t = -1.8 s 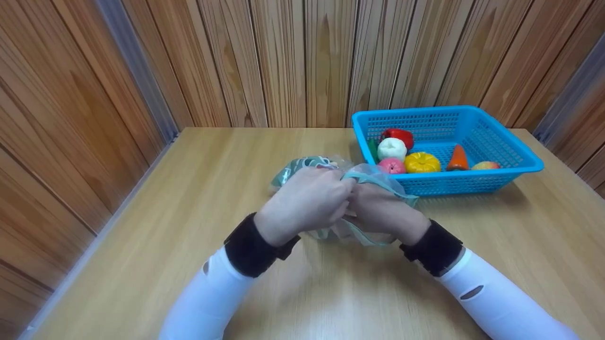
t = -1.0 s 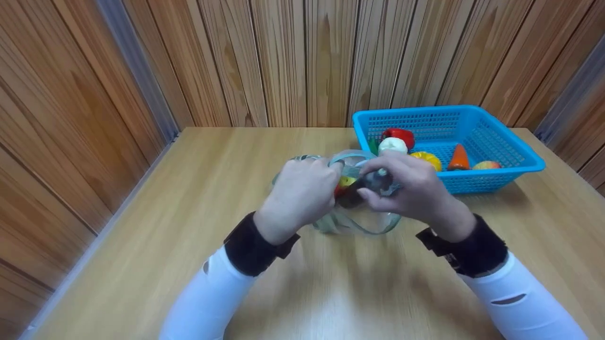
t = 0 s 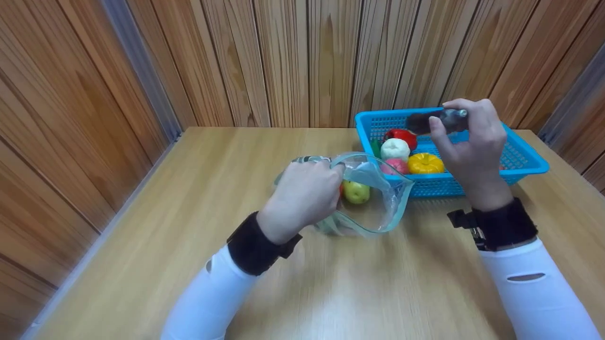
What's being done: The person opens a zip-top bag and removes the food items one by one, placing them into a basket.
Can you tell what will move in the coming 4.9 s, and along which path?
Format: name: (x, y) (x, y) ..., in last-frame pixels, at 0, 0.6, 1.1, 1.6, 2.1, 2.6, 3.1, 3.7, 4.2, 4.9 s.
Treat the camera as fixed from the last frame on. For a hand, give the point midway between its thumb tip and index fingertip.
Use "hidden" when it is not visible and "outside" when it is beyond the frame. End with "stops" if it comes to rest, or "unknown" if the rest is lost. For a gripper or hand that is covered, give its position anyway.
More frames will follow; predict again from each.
dark purple eggplant: hidden (433, 130) (432, 142) (442, 143) stops
long green pepper: hidden hidden hidden hidden hidden hidden hidden (348, 212) (353, 209) (372, 181)

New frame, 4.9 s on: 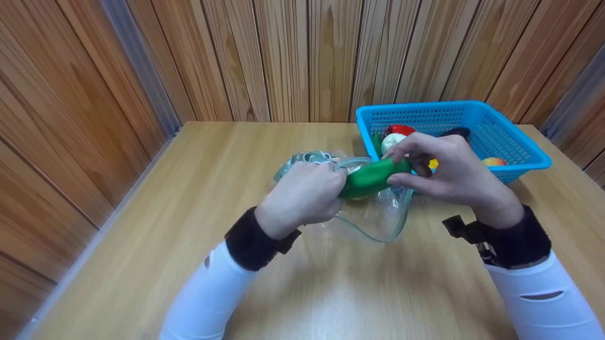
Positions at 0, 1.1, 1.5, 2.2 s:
long green pepper: (372, 177) (385, 161) (390, 144) (408, 165)
right hand: (396, 173) (419, 143) (428, 129) (448, 103)

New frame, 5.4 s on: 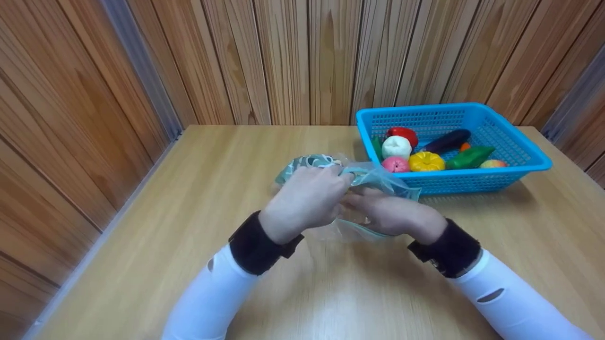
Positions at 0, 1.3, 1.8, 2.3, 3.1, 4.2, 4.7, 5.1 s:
yellow-green pear: hidden (354, 206) (352, 217) (353, 207) (364, 179) (364, 179) (386, 169) (414, 139)
left hand: (348, 193) (347, 204) (344, 202) (347, 191) (339, 175) (339, 179) stops
right hand: (344, 212) (341, 202) (340, 200) (346, 205) (350, 190) (352, 191) (374, 173) (400, 141)

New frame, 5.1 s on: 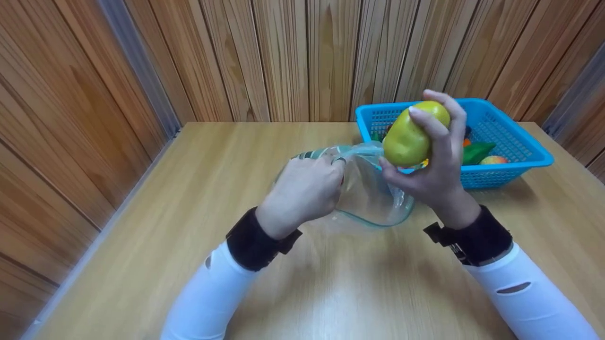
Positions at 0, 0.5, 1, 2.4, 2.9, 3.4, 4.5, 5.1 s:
clear zip-top bag with green print: (353, 187) (354, 187) (354, 189) (356, 189) (356, 189) (348, 187) (353, 193) (358, 198)
yellow-green pear: (414, 135) (428, 120) (418, 132) (411, 153) (402, 146) stops
left hand: (338, 181) (342, 181) (343, 184) (347, 182) (346, 182) (347, 180) (383, 216) (362, 192)
right hand: (400, 137) (413, 121) (406, 131) (425, 161) (415, 141) (362, 192) unknown

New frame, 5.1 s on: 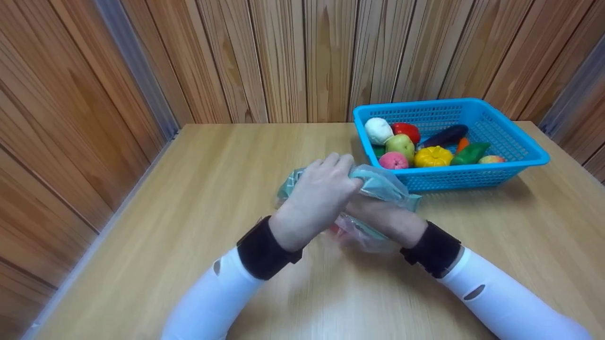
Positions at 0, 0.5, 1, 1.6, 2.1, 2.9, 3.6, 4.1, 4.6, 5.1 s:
red bell pepper: hidden (344, 209) (352, 198) (353, 192) (367, 190) (421, 128) (426, 124) (423, 158) stops
left hand: (360, 192) (347, 190) (346, 184) (340, 177) (341, 179) (339, 188) (338, 192) (337, 192) (330, 191) (339, 193)
right hand: (337, 222) (339, 202) (345, 195) (347, 189) (361, 182) (425, 118) (427, 118) (424, 118) (380, 185) (349, 217)

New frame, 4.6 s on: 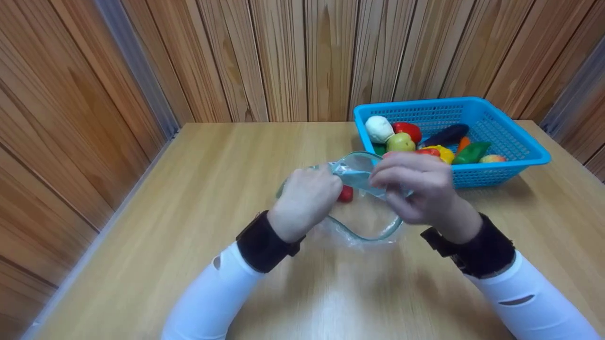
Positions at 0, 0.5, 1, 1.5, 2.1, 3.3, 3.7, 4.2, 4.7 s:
clear zip-top bag with green print: (352, 200) (353, 204) (352, 203) (364, 206) (366, 222) (364, 216) (362, 209) (354, 196) (341, 205)
red bell pepper with green stem: (345, 194) (345, 194) (345, 194) hidden hidden (347, 226) (350, 210) (356, 195) (362, 179)
left hand: (330, 190) (339, 192) (337, 195) (356, 199) (374, 219) (350, 204) (348, 193) (343, 182) (336, 183)
right hand: (381, 185) (350, 216) (351, 215) (354, 223) (354, 240) (341, 221) (346, 211) (350, 200) (354, 183)

